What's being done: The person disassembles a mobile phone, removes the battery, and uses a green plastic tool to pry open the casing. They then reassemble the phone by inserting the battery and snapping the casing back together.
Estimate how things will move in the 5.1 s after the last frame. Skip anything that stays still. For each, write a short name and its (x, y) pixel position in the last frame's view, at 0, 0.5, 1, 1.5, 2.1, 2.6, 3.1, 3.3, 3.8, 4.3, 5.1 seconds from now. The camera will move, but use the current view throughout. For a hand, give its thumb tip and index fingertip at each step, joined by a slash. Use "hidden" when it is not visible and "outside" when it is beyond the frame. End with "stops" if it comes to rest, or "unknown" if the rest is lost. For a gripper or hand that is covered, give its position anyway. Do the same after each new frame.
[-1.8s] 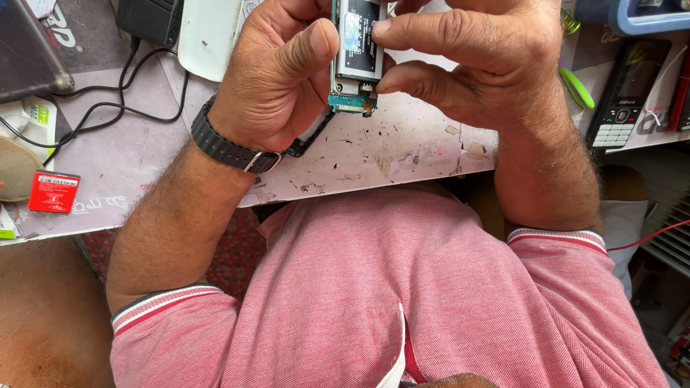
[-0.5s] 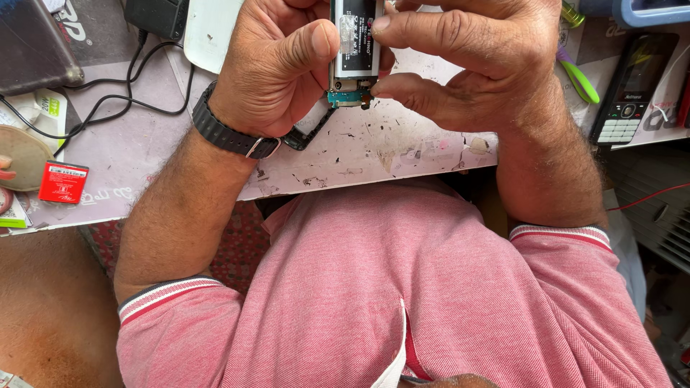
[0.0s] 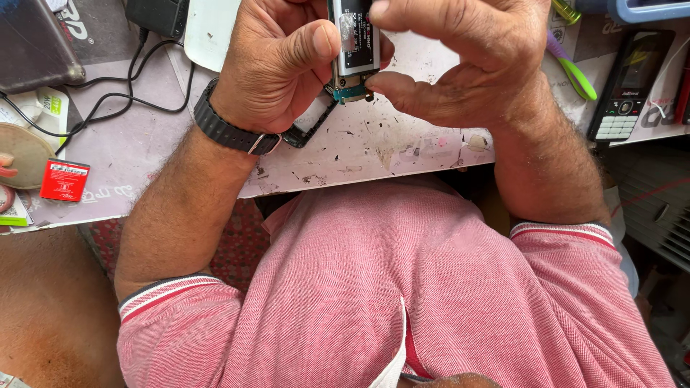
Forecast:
bare phone circuit board with screen and keypad: (353, 43) (360, 23) (369, 13) (366, 0) outside outside outside outside outside outside outside
black and silver phone battery: (357, 32) (367, 15) hidden hidden hidden hidden hidden hidden hidden hidden hidden
left hand: (327, 42)/(350, 26) (347, 26)/outside outside outside/(313, 7) outside/(331, 7) outside/(329, 9) outside/(327, 11) outside/(328, 9) outside/(326, 13) outside/(326, 14) outside/(334, 9)
right hand: (385, 69)/(387, 16) (379, 58)/outside (384, 53)/outside (406, 14)/outside (396, 1)/(390, 6) outside/(390, 10) (385, 7)/(391, 10) (384, 4)/(392, 7) outside/(390, 1) outside/(392, 14) outside

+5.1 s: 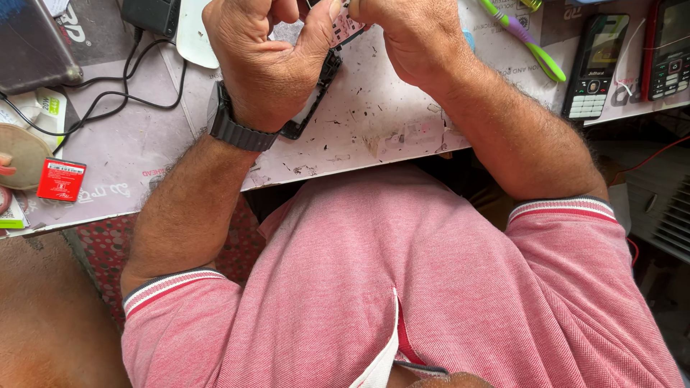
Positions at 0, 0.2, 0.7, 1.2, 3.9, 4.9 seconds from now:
bare phone circuit board with screen and keypad: (339, 8) (340, 5) outside outside (298, 24) (324, 23)
left hand: outside/(303, 15) outside/(302, 16) outside/(299, 14) outside/(292, 11) (274, 14)/outside (305, 14)/outside
right hand: (355, 8)/(353, 12) (357, 6)/(355, 9) (364, 8)/(350, 3) (356, 15)/outside (337, 45)/outside unknown

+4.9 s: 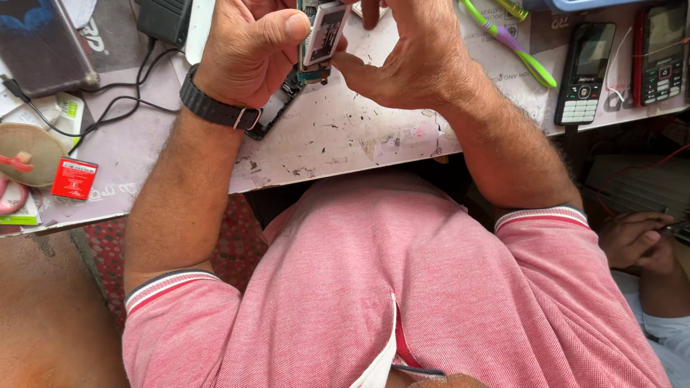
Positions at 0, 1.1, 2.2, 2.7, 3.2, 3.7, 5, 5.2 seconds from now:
bare phone circuit board with screen and keypad: (317, 30) (311, 4) (319, 6) (311, 19) (308, 24) stops
black and silver phone battery: hidden outside outside outside hidden hidden (314, 13) (312, 13)
left hand: (299, 22)/outside (291, 9)/outside (300, 20)/outside (286, 7)/outside (280, 11)/(306, 9) (281, 15)/(303, 7) (286, 8)/outside (283, 8)/outside

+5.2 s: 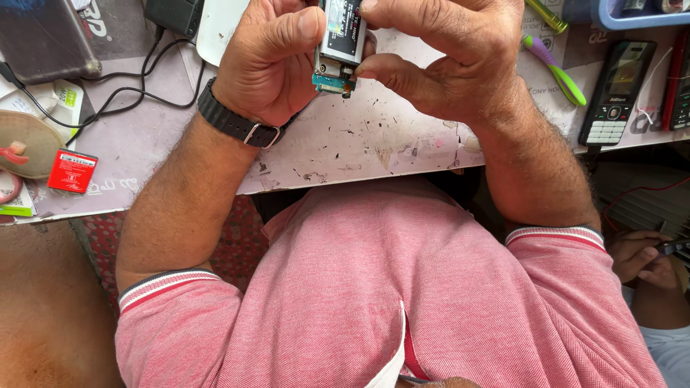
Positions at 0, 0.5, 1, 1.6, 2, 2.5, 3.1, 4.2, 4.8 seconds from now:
bare phone circuit board with screen and keypad: (336, 38) (340, 34) (340, 35) (344, 35) (342, 38) (347, 40) (348, 36) stops
left hand: (312, 20)/(342, 8) (309, 11)/(343, 9) (315, 17)/(347, 2) (321, 27)/(349, 3) (319, 32)/outside (326, 37)/(349, 11) (320, 30)/(349, 3) stops
right hand: (366, 75)/(373, 15) (375, 74)/(373, 14) (376, 74)/(378, 14) (372, 77)/(379, 10) (371, 80)/(378, 18) (375, 84)/(377, 25) (372, 78)/(394, 14) (377, 76)/(395, 16) (374, 78)/(399, 18)

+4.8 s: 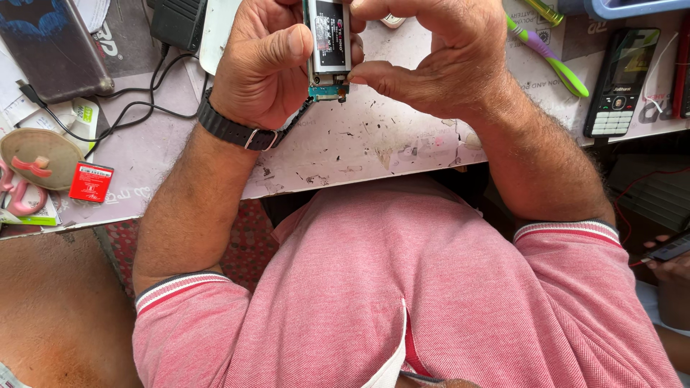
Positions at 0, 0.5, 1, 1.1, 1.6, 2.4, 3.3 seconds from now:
bare phone circuit board with screen and keypad: (328, 41) (332, 40) (333, 33) (330, 28) (314, 13) outside outside
black and silver phone battery: (331, 34) (336, 33) (337, 24) (336, 20) (324, 11) hidden hidden
left hand: (298, 40)/(329, 10) (306, 41)/(328, 11) (304, 33)/(328, 4) (298, 29)/outside (307, 24)/outside (318, 3)/(282, 11) outside
right hand: (355, 80)/(371, 20) (358, 74)/(366, 24) (352, 57)/outside (348, 56)/outside (336, 64)/outside (357, 57)/outside outside

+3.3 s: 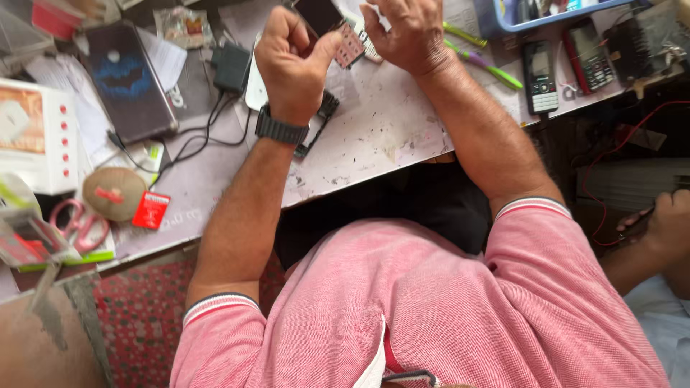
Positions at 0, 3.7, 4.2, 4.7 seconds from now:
bare phone circuit board with screen and keypad: (332, 29) (328, 62) (326, 68) (332, 65)
left hand: (337, 33)/(301, 48) (305, 37)/(315, 48) (308, 48)/(314, 39) (310, 47)/(326, 52)
right hand: (368, 5)/(371, 2) (351, 68)/(347, 48) (353, 75)/(356, 47) (364, 72)/(364, 47)

